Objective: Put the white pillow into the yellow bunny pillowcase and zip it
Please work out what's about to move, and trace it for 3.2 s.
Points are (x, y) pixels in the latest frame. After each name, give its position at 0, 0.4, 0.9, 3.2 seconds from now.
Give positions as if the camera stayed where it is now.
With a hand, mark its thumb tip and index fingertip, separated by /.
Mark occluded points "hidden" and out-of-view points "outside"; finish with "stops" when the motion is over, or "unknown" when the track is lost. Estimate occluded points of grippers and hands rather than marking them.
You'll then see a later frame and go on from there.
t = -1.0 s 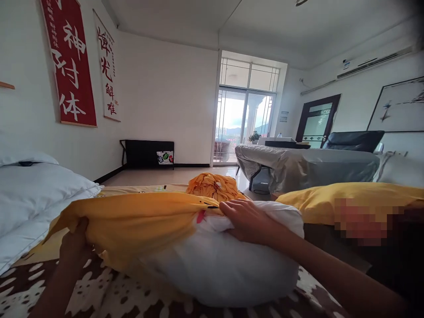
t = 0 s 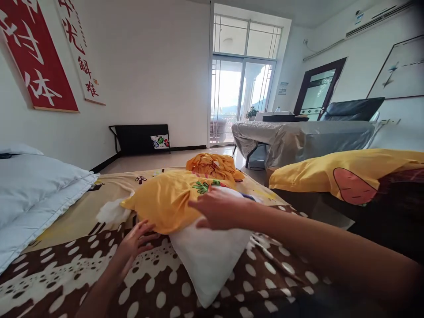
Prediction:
white pillow with navy stripe: (209, 247) (208, 246) (182, 250) (189, 284)
yellow bunny pillowcase: (169, 199) (175, 200) (172, 198) (184, 222)
left hand: (148, 221)/(150, 218) (169, 234)/(178, 243) (143, 217)/(136, 206) (167, 241)/(164, 241)
right hand: (199, 222)/(195, 208) (234, 197)/(236, 196) (223, 212)/(224, 209) (234, 288)/(240, 291)

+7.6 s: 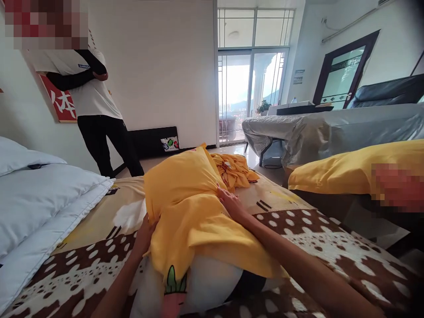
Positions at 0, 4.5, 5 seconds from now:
white pillow with navy stripe: (209, 281) (200, 220) (208, 207)
yellow bunny pillowcase: (192, 212) (180, 192) (180, 192)
right hand: (219, 197)/(216, 191) (206, 198)/(211, 205) (216, 181)/(221, 181)

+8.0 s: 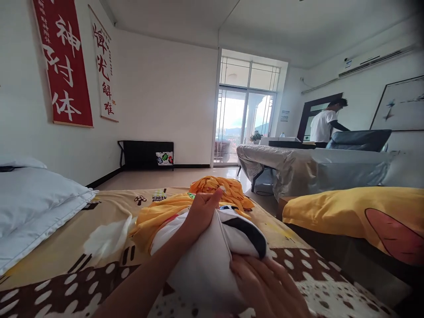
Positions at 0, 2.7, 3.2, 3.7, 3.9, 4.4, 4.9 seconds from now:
white pillow with navy stripe: (209, 261) outside outside (239, 310) outside outside (237, 317)
yellow bunny pillowcase: (166, 216) (166, 216) (173, 224) (180, 231) (183, 233) (183, 234) (179, 234)
left hand: (220, 188)/(211, 211) (220, 242)/(223, 254) unknown

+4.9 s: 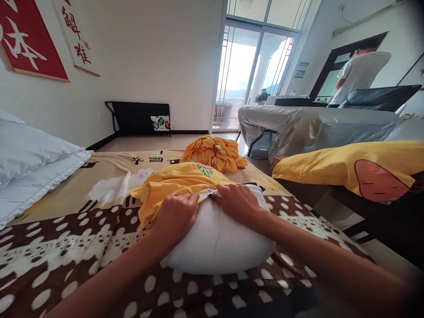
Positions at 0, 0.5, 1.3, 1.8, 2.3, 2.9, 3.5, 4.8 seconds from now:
white pillow with navy stripe: (220, 234) (228, 226) (230, 220) (232, 220) (230, 235) (240, 221) (244, 211) (260, 210)
yellow bunny pillowcase: (176, 185) (184, 183) (179, 181) (182, 176) (183, 188) (187, 182) (190, 171) (196, 181)
left hand: (195, 203)/(194, 204) (193, 215)/(197, 210) (187, 208)/(194, 200) (210, 197)/(203, 197) (195, 216)/(199, 217) (213, 207)/(216, 205) (199, 191)/(203, 190) (240, 204)/(241, 208)
right hand: (214, 193)/(219, 192) (230, 184)/(228, 187) (232, 179)/(232, 183) (236, 178)/(235, 180) (226, 199)/(228, 176) (235, 213)/(229, 191) (243, 208)/(245, 182) (232, 219)/(231, 207)

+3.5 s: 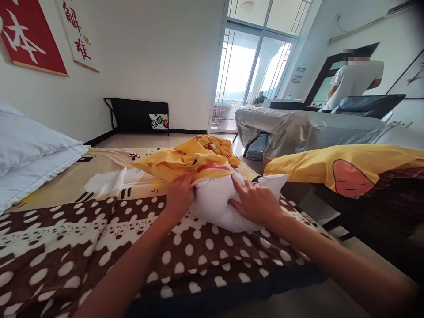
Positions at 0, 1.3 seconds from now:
white pillow with navy stripe: (229, 201) (242, 199)
left hand: (190, 183)/(193, 182) (223, 193)/(224, 196)
right hand: (228, 199)/(231, 176) (217, 208)/(218, 198)

